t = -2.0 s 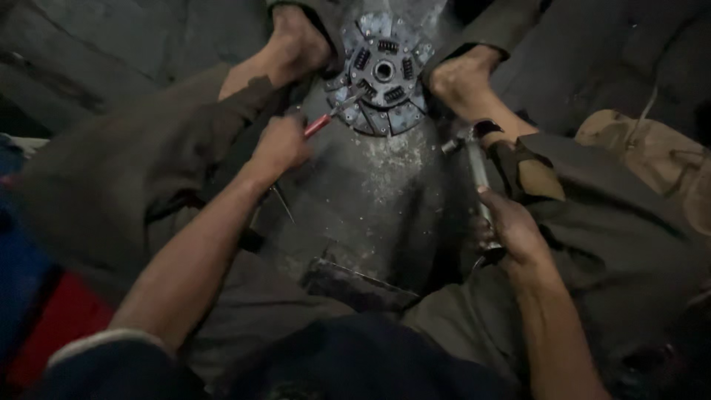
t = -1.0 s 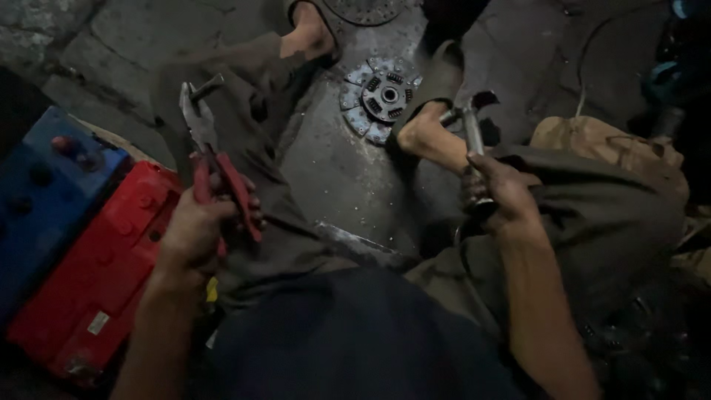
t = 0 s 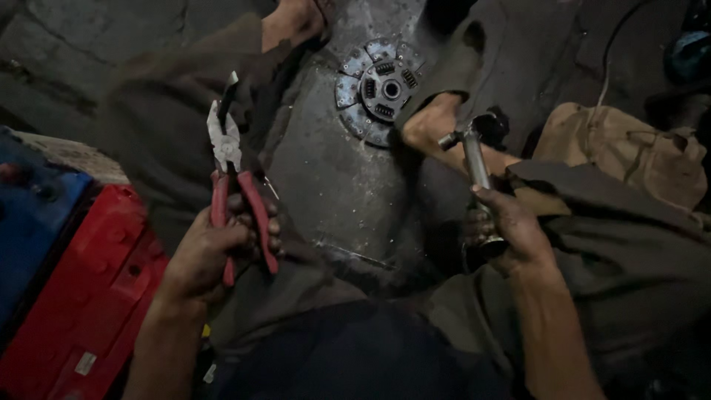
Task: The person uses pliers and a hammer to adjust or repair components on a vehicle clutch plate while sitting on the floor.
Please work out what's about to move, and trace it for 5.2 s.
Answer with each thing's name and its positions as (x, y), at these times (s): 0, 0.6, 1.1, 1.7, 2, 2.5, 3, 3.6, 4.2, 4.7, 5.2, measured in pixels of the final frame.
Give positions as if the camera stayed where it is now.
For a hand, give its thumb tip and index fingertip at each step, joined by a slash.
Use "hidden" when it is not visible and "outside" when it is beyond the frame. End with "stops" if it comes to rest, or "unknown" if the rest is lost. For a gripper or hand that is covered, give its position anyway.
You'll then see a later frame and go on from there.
red-handled pliers: (231, 176) (231, 176) (232, 180) (238, 183) (240, 186) (237, 184) (250, 39) (279, 60) (275, 49) (268, 39) (280, 36)
small steel chisel: (228, 96) (228, 98) (227, 104) (237, 112) (237, 116) (231, 117) outside outside outside outside outside
steel claw hammer: (477, 167) (464, 172) (458, 172) (460, 173) (464, 178) (465, 179) (415, 174) (410, 136) stops
clutch plate with springs: (390, 90) (390, 90) (390, 90) (390, 90) (390, 90) (390, 90) (390, 90) (391, 59) outside (364, 56) (369, 24)
thin metal tool with blocky handle: hidden hidden hidden hidden hidden (448, 124) (448, 124) (448, 124) hidden hidden (441, 101)
left hand: (247, 235)/(267, 205) (248, 239)/(267, 209) (252, 243)/(270, 210) (259, 243)/(275, 215) (262, 245)/(274, 216) (258, 245)/(276, 214) (273, 111)/(282, 89) (294, 110)/(305, 100) (293, 99)/(305, 88) (284, 90)/(300, 78) (297, 83)/(307, 74)
right hand: (478, 188)/(481, 203) (465, 189)/(468, 202) (460, 187)/(466, 201) (461, 193)/(465, 203) (461, 193)/(472, 208) (466, 201)/(470, 214) (414, 208)/(427, 206) (396, 128)/(396, 106) (400, 88)/(407, 76) (417, 75)/(418, 80) (436, 81)/(435, 89)

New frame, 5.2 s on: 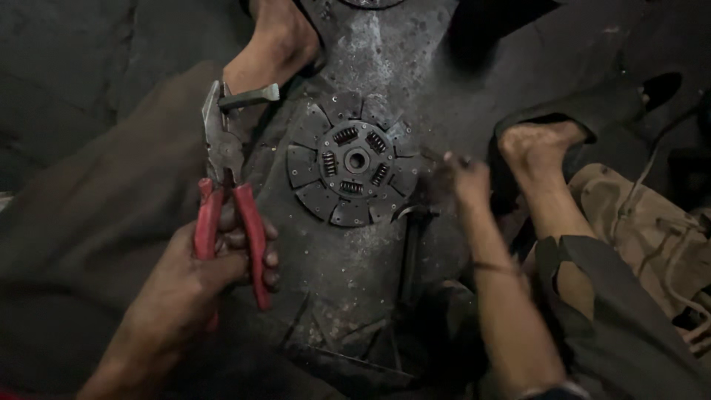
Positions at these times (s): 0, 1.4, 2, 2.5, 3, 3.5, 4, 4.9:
red-handled pliers: (227, 187) (239, 198) (235, 197) (236, 195) (237, 207) (185, 248) (176, 258) (273, 313)
small steel chisel: (249, 98) (280, 105) (273, 110) (275, 109) (273, 118) (180, 158) (179, 170) (333, 247)
steel claw hammer: (410, 247) (410, 247) (410, 247) (410, 247) (408, 271) outside hidden hidden
clutch plate with springs: (357, 161) (355, 159) (370, 133) (377, 129) stops
thin metal tool with blocky handle: (447, 162) (465, 179) (465, 179) (465, 179) (465, 179) (465, 179) (465, 179) hidden
left hand: (249, 263)/(268, 232) (256, 271)/(279, 243) (248, 276)/(275, 247) (248, 276)/(273, 246) (263, 279)/(275, 253) (232, 305)/(239, 281) (218, 307)/(231, 290) (286, 363)/(294, 345)
right hand: (444, 154)/(441, 160) (338, 216)/(351, 150) (338, 181)/(370, 118) (403, 167)/(442, 157) (404, 242)/(423, 235) (489, 318)/(488, 320) outside outside

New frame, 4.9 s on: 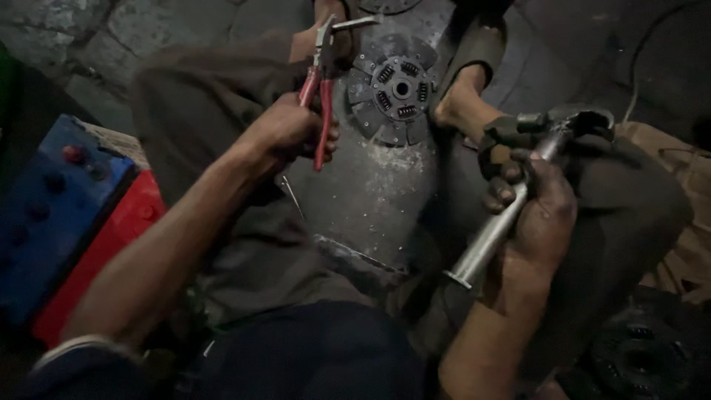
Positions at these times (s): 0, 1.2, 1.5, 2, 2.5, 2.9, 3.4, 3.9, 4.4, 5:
red-handled pliers: (319, 80) (369, 94) (391, 103) (378, 100) (381, 105) (378, 102) (384, 106) (381, 110) (387, 88) (388, 87)
small steel chisel: (355, 22) (405, 95) (415, 115) (399, 110) (405, 107) (397, 105) hidden hidden hidden (410, 88)
steel claw hammer: (520, 191) (479, 74) (480, 92) (473, 88) (444, 82) outside outside outside outside outside
left hand: (323, 124)/(329, 122) (355, 114)/(344, 112) (370, 115)/(362, 115) (361, 104)/(357, 103) (364, 106)/(361, 106) (376, 99)/(358, 101) (382, 107)/(363, 110) (382, 109)/(365, 113) (388, 86)/(369, 80) (369, 91)/(367, 86)
right hand: (538, 156)/(518, 155) (506, 128)/(495, 134) (494, 116)/(481, 121) (491, 121)/(482, 126) (470, 118)/(462, 125) (444, 74)/(434, 85) (416, 67)/(431, 79) (422, 50)/(434, 67) (477, 53)/(481, 75) (497, 62)/(498, 86)

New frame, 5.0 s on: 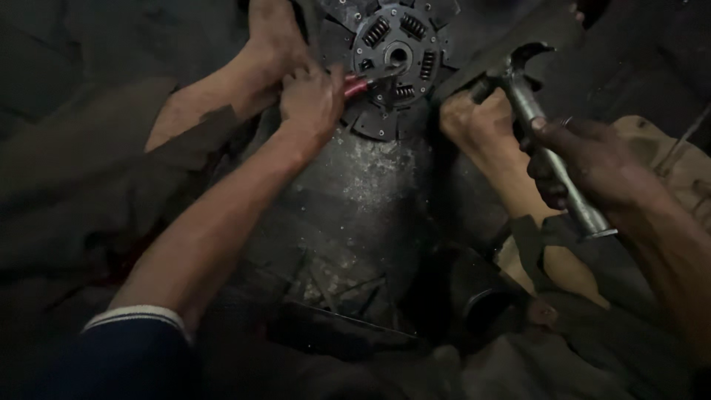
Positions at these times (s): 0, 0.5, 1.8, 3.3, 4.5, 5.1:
red-handled pliers: (360, 82) (379, 70) (377, 72) (368, 71) (370, 92) (375, 83)
steel claw hammer: (542, 136) (540, 137) (498, 123) (489, 83) (513, 61) (516, 81)
left hand: (333, 89)/(328, 76) (376, 68)/(350, 48) (355, 72)/(348, 58) (364, 67)/(343, 51) (360, 87)/(356, 60) (372, 80)/(346, 61)
right hand: (544, 126)/(534, 154) (540, 130)/(527, 153) (498, 109)/(489, 147) (475, 48)/(468, 83) (490, 49)/(475, 85) (518, 64)/(499, 105)

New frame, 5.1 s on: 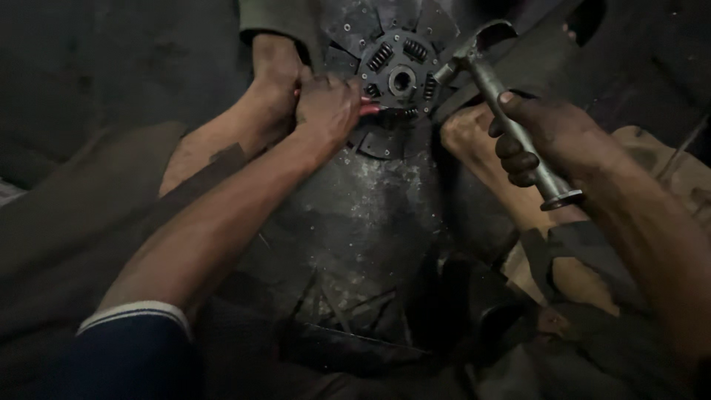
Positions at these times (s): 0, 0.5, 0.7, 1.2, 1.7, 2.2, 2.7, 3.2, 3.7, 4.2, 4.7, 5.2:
steel claw hammer: (505, 109) (494, 110) (460, 121) (484, 98) (518, 67) (460, 110) (499, 96) (549, 79) (494, 99) (488, 93) (495, 86) (454, 130)
left hand: (369, 104)/(344, 87) (373, 116)/(346, 98) (373, 125)/(346, 106) (378, 111)/(350, 92) (368, 117)/(340, 101) (366, 115)/(346, 100) (379, 105)/(348, 87) (369, 121)/(344, 104) (375, 116)/(346, 98) (368, 112)/(345, 96) (356, 117)/(338, 105) (373, 114)/(352, 107)
right hand: (507, 94)/(491, 130) (499, 99)/(484, 126) (451, 114)/(450, 136) (436, 97)/(431, 125) (523, 46)/(514, 93) (455, 107)/(455, 132) (428, 109)/(429, 136) (554, 66)/(536, 105) (497, 106)/(491, 139) (489, 94)/(483, 127) (467, 107)/(475, 126) (454, 100)/(454, 124)

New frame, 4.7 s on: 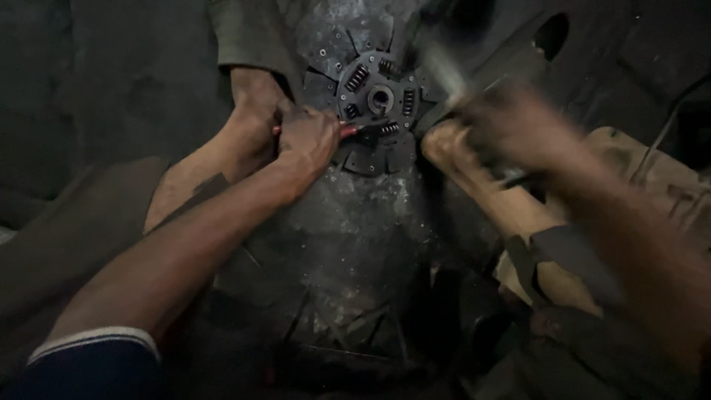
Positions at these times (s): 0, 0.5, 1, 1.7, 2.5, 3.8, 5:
red-handled pliers: (349, 131) (349, 125) (348, 124) (355, 114) (353, 127) (353, 127) (359, 129)
steel claw hammer: (461, 94) (425, 141) (462, 82) (459, 83) (455, 84) (485, 78) (431, 121)
left hand: (335, 130)/(317, 120) (352, 126)/(332, 120) (349, 124)/(321, 119) (347, 114)/(324, 107) (352, 129)/(327, 129) (345, 126)/(328, 130) (341, 157)/(332, 141)
right hand: (434, 117)/(447, 134) (421, 111)/(426, 134) (470, 90)/(470, 126) (427, 104)/(434, 138) (466, 85)/(466, 121) (462, 89)/(464, 127) (430, 110)/(428, 141)

